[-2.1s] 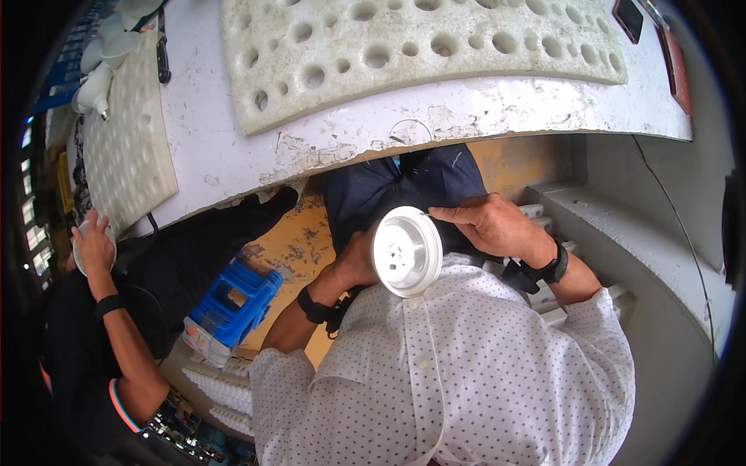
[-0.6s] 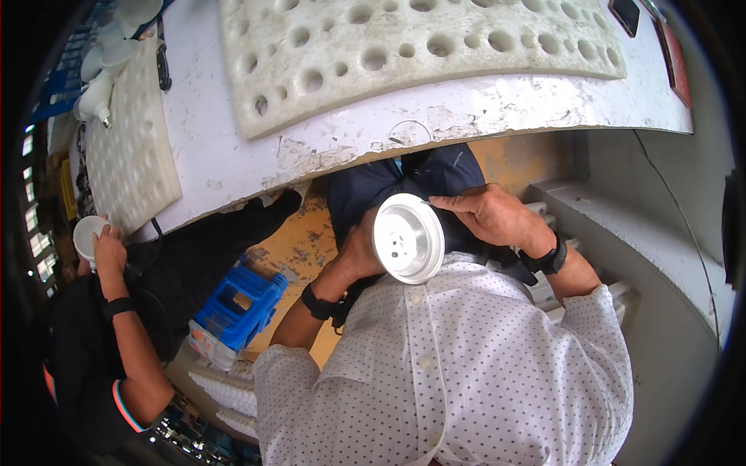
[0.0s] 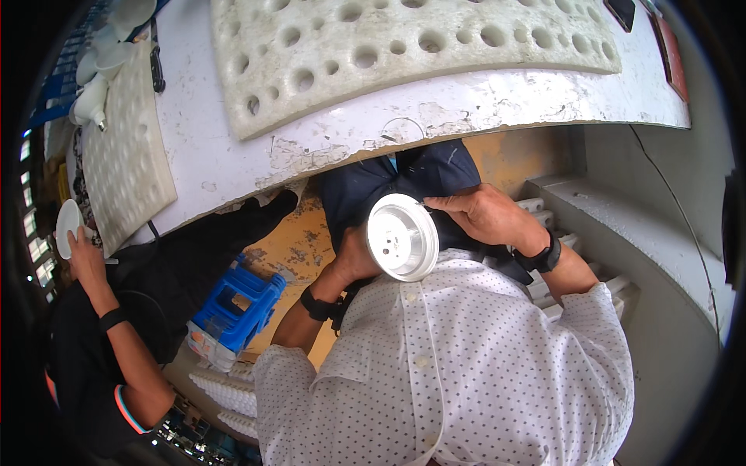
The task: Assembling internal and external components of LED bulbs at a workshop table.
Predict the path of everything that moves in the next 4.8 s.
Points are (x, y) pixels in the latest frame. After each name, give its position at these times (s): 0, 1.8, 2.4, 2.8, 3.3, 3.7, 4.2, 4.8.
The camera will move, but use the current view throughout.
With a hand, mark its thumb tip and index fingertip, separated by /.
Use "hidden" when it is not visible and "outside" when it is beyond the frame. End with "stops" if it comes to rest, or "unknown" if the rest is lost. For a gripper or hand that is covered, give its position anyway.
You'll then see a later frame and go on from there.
open white bulb housing with LED board: (402, 238) (402, 234) (396, 235) (385, 232) (396, 234) (399, 234) (401, 234) (389, 242)
small clear-handled screwdriver: (423, 203) (405, 194) (404, 193) (404, 193) (404, 193) (401, 192) (409, 194) (410, 180)
left hand: (402, 255)/(394, 220) (400, 256)/(394, 223) (401, 260)/(396, 227) (414, 241)/(376, 190) (407, 246)/(390, 200) (410, 251)/(402, 208) (410, 250)/(404, 209) (418, 254)/(400, 189)
right hand: (444, 210)/(427, 200) (433, 204)/(415, 196) (439, 201)/(412, 190) (436, 192)/(410, 185) (433, 200)/(411, 192) (427, 199)/(408, 193) (433, 199)/(414, 194) (440, 188)/(423, 183)

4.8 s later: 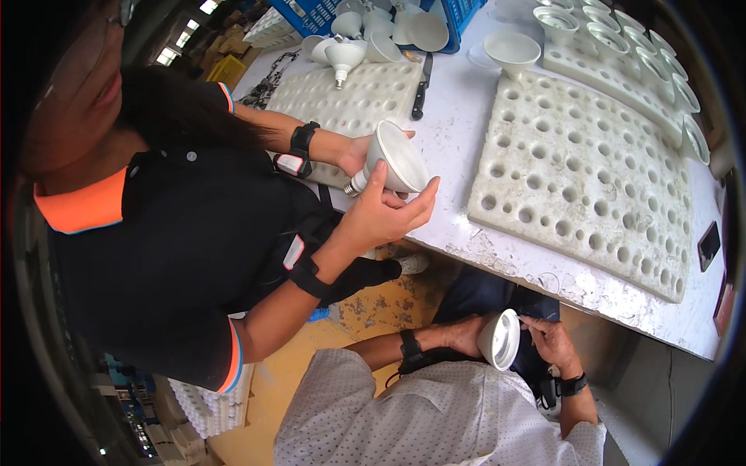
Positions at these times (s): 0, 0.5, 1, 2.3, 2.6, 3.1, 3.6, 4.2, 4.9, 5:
open white bulb housing with LED board: (500, 339) (503, 339) (518, 338) (630, 192) (640, 178) (624, 143) stops
white LED bulb with ribbed lens: (393, 160) (393, 160) (393, 160) (495, 160) (492, 166) (502, 147) (529, 168) (539, 189) (533, 190) (532, 191)
small clear-handled screwdriver: (522, 313) (526, 307) (546, 300) hidden hidden (631, 219) stops
left hand: (492, 364)/(511, 315) (491, 361)/(513, 321) (502, 363)/(526, 319) (508, 192)/(485, 143) (499, 208)/(462, 143) (503, 174)/(486, 126) (501, 167)/(510, 136) (499, 175)/(521, 150) (508, 192)/(514, 151) (508, 195)/(512, 153)
right hand: (533, 330)/(525, 321) (518, 320)/(522, 317) (541, 309)/(541, 312) (632, 213)/(647, 175) (647, 196)/(664, 175) (497, 186)/(516, 128) (533, 192)/(539, 141) (551, 208)/(551, 146) (545, 211)/(544, 155) (545, 211)/(545, 156)

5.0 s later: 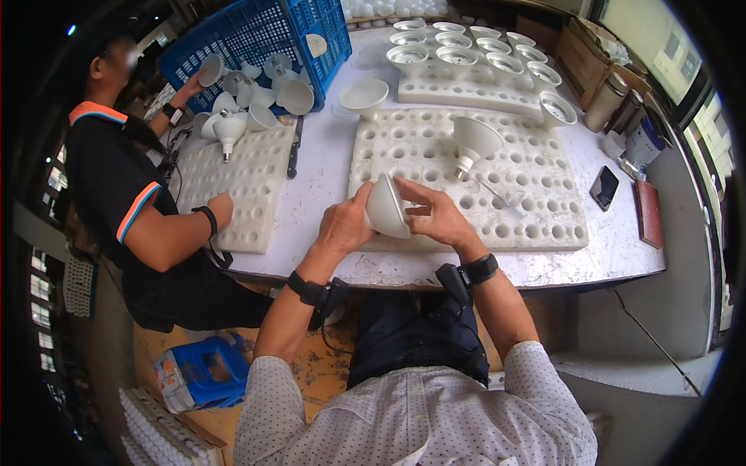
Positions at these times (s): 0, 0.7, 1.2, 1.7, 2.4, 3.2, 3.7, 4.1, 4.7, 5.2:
white LED bulb with ribbed lens: (387, 207) (384, 207) (378, 206) (379, 208) (375, 205) (366, 209) (366, 209) (370, 215) (362, 222) (361, 233)
left hand: (377, 219)/(371, 183) (386, 229)/(375, 190) (378, 237)/(377, 204) (379, 238)/(376, 209) (370, 222)/(355, 186) (358, 235)/(380, 227) (371, 245)/(376, 222) (376, 240)/(372, 210) (365, 231)/(357, 204) (351, 221)/(358, 198)
right hand: (407, 221)/(398, 177) (408, 220)/(394, 185) (408, 227)/(394, 190) (408, 229)/(394, 196) (399, 217)/(392, 194) (392, 228)/(383, 197) (387, 252)/(376, 191) (404, 233)/(404, 193) (409, 233)/(404, 200) (366, 259)/(388, 187)

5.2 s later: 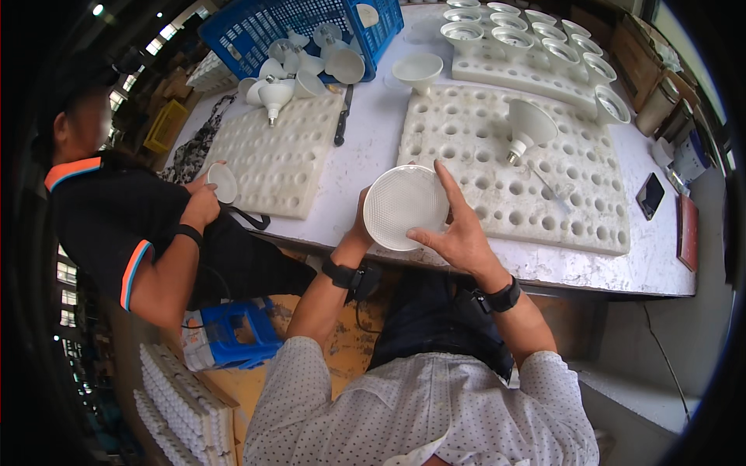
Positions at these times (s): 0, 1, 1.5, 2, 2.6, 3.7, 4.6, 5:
white LED bulb with ribbed lens: (406, 207) (414, 208) (414, 202) (417, 201) (417, 197) (415, 198) (408, 188) (393, 170)
left hand: (397, 194)/(407, 171) (404, 200)/(406, 186) (395, 194)/(397, 180) (395, 192)/(399, 181) (393, 194)/(398, 184) (387, 198)/(391, 191) (384, 198)/(387, 188) (389, 204)/(390, 194)
right hand: (410, 234)/(440, 162) (410, 246)/(428, 163) (425, 229)/(437, 159) (433, 225)/(437, 161) (437, 216)/(440, 158) (434, 215)/(432, 158) (434, 216)/(425, 165) (443, 185)/(438, 175)

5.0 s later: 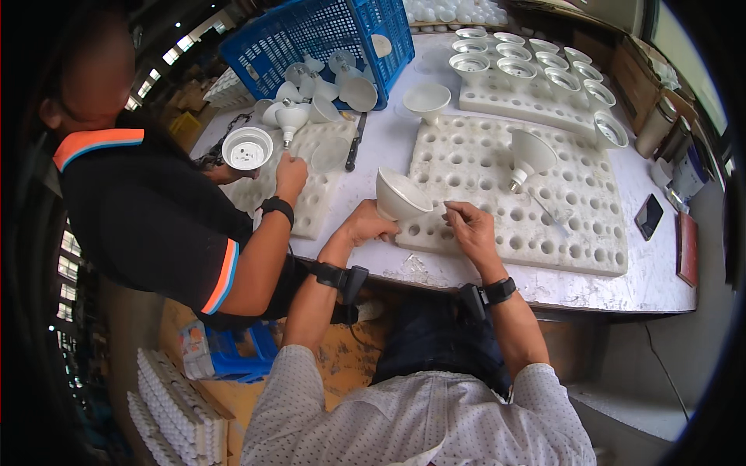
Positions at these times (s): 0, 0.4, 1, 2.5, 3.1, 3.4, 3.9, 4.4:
white LED bulb with ribbed lens: (401, 196) (407, 196) (412, 192) (394, 191) (441, 213) (446, 215) (448, 212) (469, 196)
left hand: (396, 228)/(398, 219) (407, 228)/(410, 219) (410, 229)/(413, 224) (389, 227)/(400, 224) (434, 247)/(437, 246) (437, 250)/(442, 247) (440, 237)/(439, 226) (452, 226)/(448, 186)
right hand: (448, 211)/(443, 201) (414, 216)/(417, 172) (417, 212)/(417, 158) (472, 219)/(457, 206) (459, 247)/(465, 196) (457, 245)/(464, 199) (456, 242)/(467, 202) (471, 213)/(475, 172)

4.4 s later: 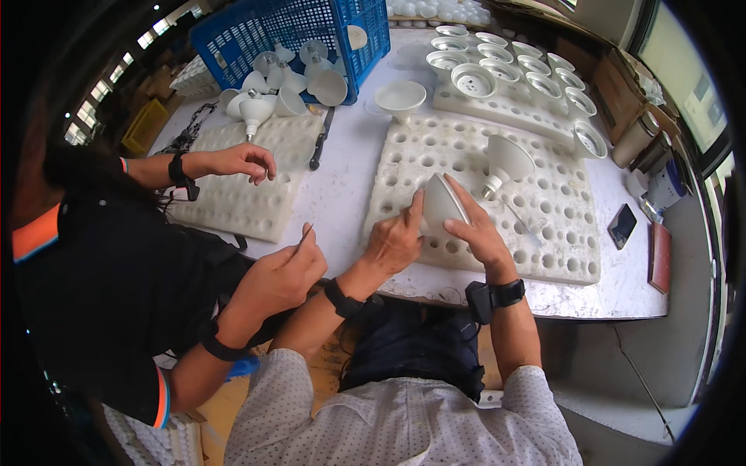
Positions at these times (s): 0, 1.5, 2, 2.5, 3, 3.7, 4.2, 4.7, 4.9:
open white bulb housing with LED board: (507, 161) (507, 161) (496, 166) (489, 174) (452, 233) (445, 299) (405, 309) (410, 320) (408, 343)
white LED bulb with ribbed lens: (441, 203) (227, 116) stops
small clear-handled screwdriver: (528, 230) (528, 230) (507, 219) (529, 250) (484, 276) (494, 261) (453, 289) (442, 299) (431, 339)
left hand: (421, 233)/(420, 193) (396, 233)/(388, 211) (485, 201)/(468, 179) (482, 193)/(474, 171) (469, 265)/(473, 251) (446, 301)/(445, 261) (415, 325)/(414, 294) (409, 335)/(404, 304) (405, 363)/(405, 333)
right hand: (444, 223)/(449, 179) (563, 171)/(569, 159) (509, 228)/(516, 221) (543, 265)/(540, 251) (493, 283)/(487, 273) (477, 281)/(476, 269) (469, 303)/(462, 282) (463, 317)/(450, 302) (456, 349)/(441, 339)

